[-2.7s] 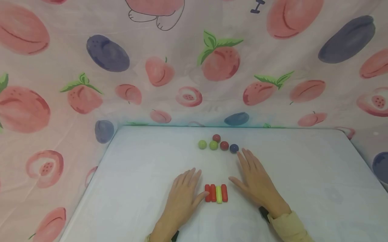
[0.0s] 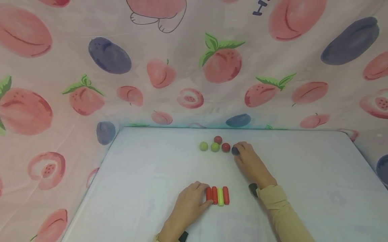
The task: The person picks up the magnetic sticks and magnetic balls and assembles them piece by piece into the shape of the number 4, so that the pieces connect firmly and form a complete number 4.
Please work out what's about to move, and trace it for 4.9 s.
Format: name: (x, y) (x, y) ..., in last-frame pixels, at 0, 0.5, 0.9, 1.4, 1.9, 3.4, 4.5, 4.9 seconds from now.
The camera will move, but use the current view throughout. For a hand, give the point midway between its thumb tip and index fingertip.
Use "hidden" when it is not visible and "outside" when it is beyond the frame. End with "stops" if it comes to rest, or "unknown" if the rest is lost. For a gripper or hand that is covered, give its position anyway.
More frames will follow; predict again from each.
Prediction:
red magnetic stick: (209, 194) (207, 195) (204, 196) (203, 194) (203, 189) (209, 176) (212, 171) (213, 171)
blue magnetic ball: (235, 151) (236, 152) (235, 152) (236, 153) (236, 154) (234, 161) (226, 165) (224, 167)
left hand: (211, 196) (209, 196) (207, 196) (207, 193) (207, 188) (213, 175) (217, 171) (218, 171)
right hand: (235, 152) (235, 152) (235, 153) (235, 154) (235, 155) (233, 163) (226, 168) (224, 170)

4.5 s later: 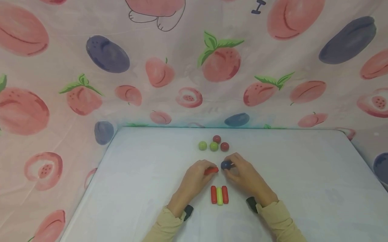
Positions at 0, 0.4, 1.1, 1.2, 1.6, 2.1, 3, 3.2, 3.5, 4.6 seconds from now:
left hand: (216, 170) (217, 170) (216, 170) (216, 170) (216, 170) (215, 170) (208, 155) (207, 151) (205, 148) (206, 144)

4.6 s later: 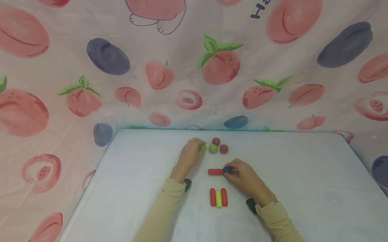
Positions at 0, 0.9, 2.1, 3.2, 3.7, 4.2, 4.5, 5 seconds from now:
green magnetic ball: (202, 148) (200, 153) (196, 165) (200, 170) stops
left hand: (206, 146) (204, 152) (201, 164) (205, 170) stops

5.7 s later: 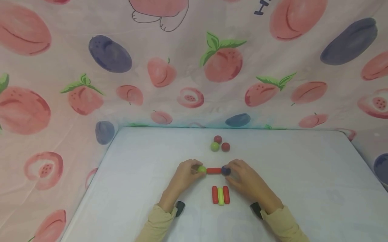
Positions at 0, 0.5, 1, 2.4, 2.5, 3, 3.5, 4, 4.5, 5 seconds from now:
red magnetic stick: (214, 171) (214, 171) (214, 171) (214, 172) (214, 172) (215, 173) (215, 175) (217, 176) (217, 179) (218, 180)
green magnetic ball: (202, 170) (202, 170) (202, 170) (202, 170) (202, 170) (203, 171) (204, 173) (205, 175) stops
red magnetic stick: (227, 195) (227, 195) (227, 195) (227, 194) (227, 194) (226, 191) (222, 182) (217, 172) (213, 166) (210, 165)
left hand: (205, 169) (205, 170) (205, 170) (205, 170) (205, 170) (205, 171) (206, 173) (208, 175) stops
right hand: (226, 174) (226, 181) (225, 189) (225, 196) (225, 195) (225, 192) (221, 184) (217, 175) (213, 169) (210, 166)

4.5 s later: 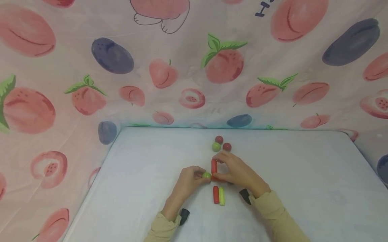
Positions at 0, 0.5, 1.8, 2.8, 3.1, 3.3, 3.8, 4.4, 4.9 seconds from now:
red magnetic stick: (214, 167) (211, 165) (208, 166) (207, 167) (207, 167) stops
right hand: (214, 169) (211, 166) (209, 167) (209, 167) (211, 168) (212, 170) (216, 177) (218, 188) (220, 194)

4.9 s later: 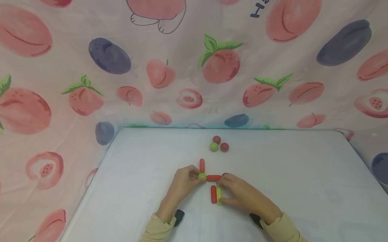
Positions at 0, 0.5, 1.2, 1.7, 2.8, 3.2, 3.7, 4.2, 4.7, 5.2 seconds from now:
yellow-green magnetic stick: (219, 196) (219, 195) (220, 195) (223, 192) (229, 175) (229, 168) (227, 165) stops
left hand: (204, 178) (204, 177) (205, 175) (215, 174) (224, 177) stops
right hand: (218, 193) (219, 197) (220, 197) (222, 192) (229, 175) (230, 169) (227, 166) stops

